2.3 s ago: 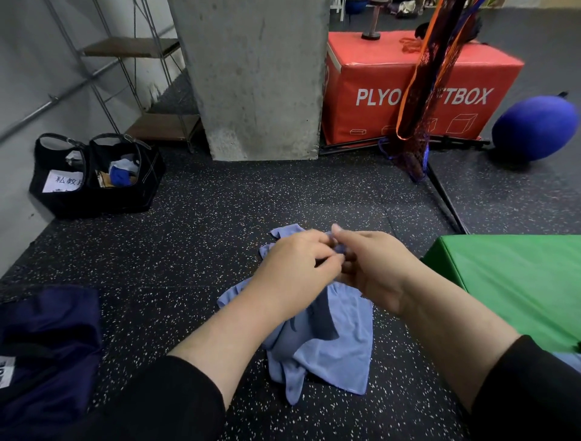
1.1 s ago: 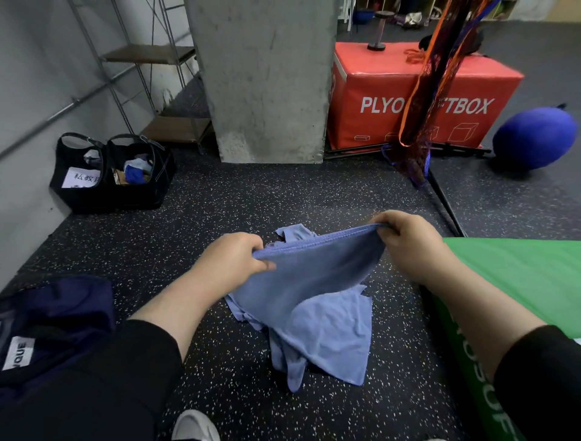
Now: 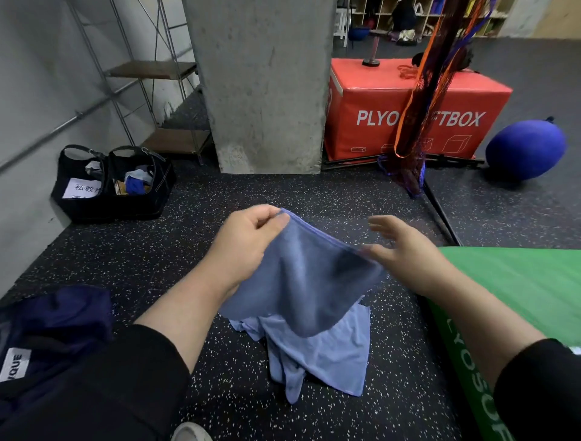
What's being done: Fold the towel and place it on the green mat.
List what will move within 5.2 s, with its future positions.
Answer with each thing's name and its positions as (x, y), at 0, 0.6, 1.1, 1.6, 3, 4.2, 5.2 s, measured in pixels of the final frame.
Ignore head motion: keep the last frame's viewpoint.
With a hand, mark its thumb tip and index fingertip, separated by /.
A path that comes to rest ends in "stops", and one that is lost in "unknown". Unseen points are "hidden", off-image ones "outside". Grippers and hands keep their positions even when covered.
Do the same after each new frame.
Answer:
blue towel: (304, 273) (324, 289) (304, 278) (316, 254) (313, 311) (305, 266) (299, 279)
left hand: (286, 216)/(290, 226) (317, 262)/(308, 268) (261, 263)/(251, 267) (244, 223)/(238, 240) (331, 254)/(328, 268) (295, 235)/(277, 238) (291, 240)/(296, 252)
right hand: (361, 250)/(366, 223) (323, 236)/(332, 239) (354, 230)/(350, 236) (386, 218)/(380, 226) (324, 232)/(315, 245) (351, 229)/(334, 229) (304, 243)/(304, 253)

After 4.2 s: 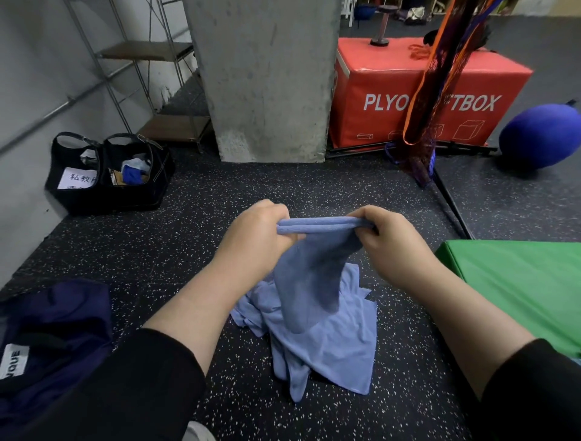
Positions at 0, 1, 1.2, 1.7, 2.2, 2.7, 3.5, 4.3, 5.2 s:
blue towel: (313, 268) (308, 285) (314, 273) (314, 283) (331, 265) (336, 255) (375, 276) (568, 433) outside
left hand: (302, 234)/(281, 238) (297, 240)/(303, 253) (298, 230)/(323, 243) (345, 248)/(333, 240) (339, 298)/(336, 278) (313, 311)/(308, 291) (328, 298)/(327, 297) outside outside
right hand: (364, 227)/(345, 227) (312, 243)/(312, 254) (318, 249)/(323, 237) (328, 232)/(332, 222) (381, 194)/(375, 199) (405, 195)/(396, 196) (475, 264)/(473, 263) outside outside

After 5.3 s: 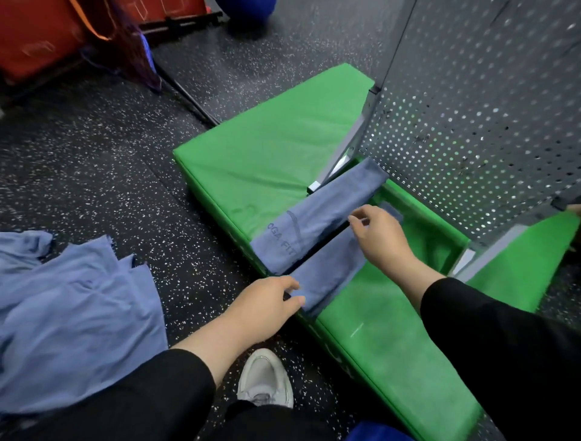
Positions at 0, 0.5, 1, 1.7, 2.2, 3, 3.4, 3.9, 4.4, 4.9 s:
blue towel with printed logo: (82, 323) (82, 323) (82, 323) (35, 368) outside outside outside outside outside outside
left hand: (302, 298)/(299, 283) outside outside outside outside outside outside outside outside outside
right hand: (352, 218)/(354, 220) outside outside (1, 360)/outside outside outside outside outside outside outside

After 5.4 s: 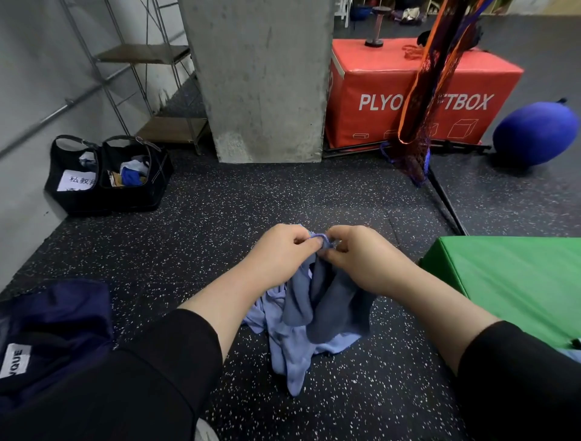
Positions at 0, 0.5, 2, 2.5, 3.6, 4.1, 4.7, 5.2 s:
blue towel with printed logo: (327, 291) (332, 282) (315, 278) (313, 289) (309, 304) (339, 293) (323, 280) (319, 296)
left hand: (318, 236)/(302, 256) (295, 230)/(296, 244) (322, 221)/(312, 248) (323, 234)/(309, 259) (333, 241)/(336, 242) (336, 274)/(342, 234) (276, 270)/(271, 281) (277, 265)/(262, 276)
right hand: (319, 249)/(326, 251) (331, 245)/(327, 221) (328, 242)/(319, 235) (326, 236)/(325, 243) (332, 225)/(325, 237) (348, 250)/(328, 253) (378, 234)/(359, 241) (400, 235)/(379, 233)

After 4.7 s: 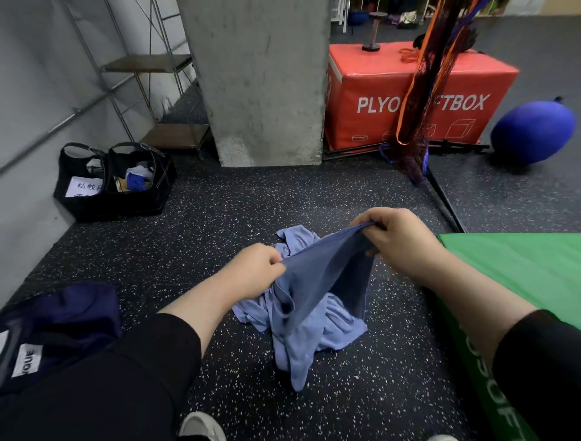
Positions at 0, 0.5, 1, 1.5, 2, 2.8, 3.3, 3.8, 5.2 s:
blue towel with printed logo: (322, 273) (318, 288) (322, 272) (320, 265) (313, 264) (313, 278) (308, 258) (305, 273) (332, 268)
left hand: (277, 265)/(273, 276) (278, 260)/(264, 270) (232, 257)/(245, 263) (246, 222)/(243, 229) (270, 211)/(276, 217) (284, 279)/(272, 278) (233, 235)/(227, 247) (262, 218)/(261, 226) (318, 265)/(312, 219)
right hand: (373, 228)/(354, 234) (394, 229)/(375, 227) (398, 233)/(380, 233) (405, 227)/(388, 224) (388, 231)/(384, 220) (338, 209)/(343, 222) (376, 211)/(378, 226) (365, 221)/(356, 230) (349, 232)/(335, 238)

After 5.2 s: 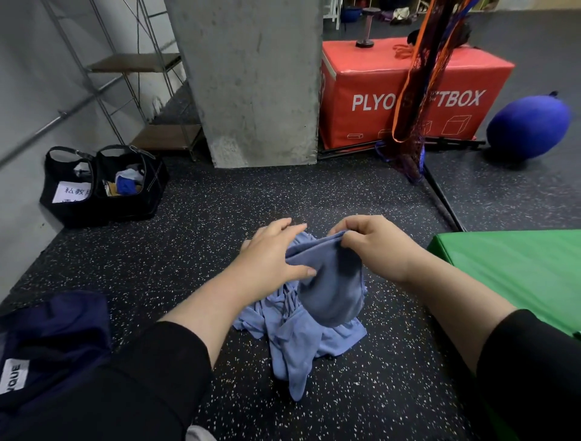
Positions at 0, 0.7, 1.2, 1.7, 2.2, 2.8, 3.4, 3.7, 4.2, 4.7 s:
blue towel with printed logo: (329, 277) (317, 260) (318, 286) (305, 269) (314, 280) (332, 265) (343, 257) (342, 265) (371, 256) (566, 373)
left hand: (314, 274)/(307, 225) (288, 225)/(284, 229) (297, 242)/(297, 253) (290, 228)/(309, 243) (323, 245)/(322, 240) (330, 299)/(326, 284) (309, 315)/(304, 292) (304, 313)/(299, 308) (323, 284)/(309, 292) (528, 361)/(509, 362)
right hand: (346, 239)/(332, 246) (360, 223)/(341, 224) (334, 238)/(326, 244) (297, 253)/(309, 247) (315, 233)/(314, 221) (368, 188)/(364, 187) (397, 192)/(390, 194) (383, 220)/(386, 222) (428, 222)/(423, 225) outside

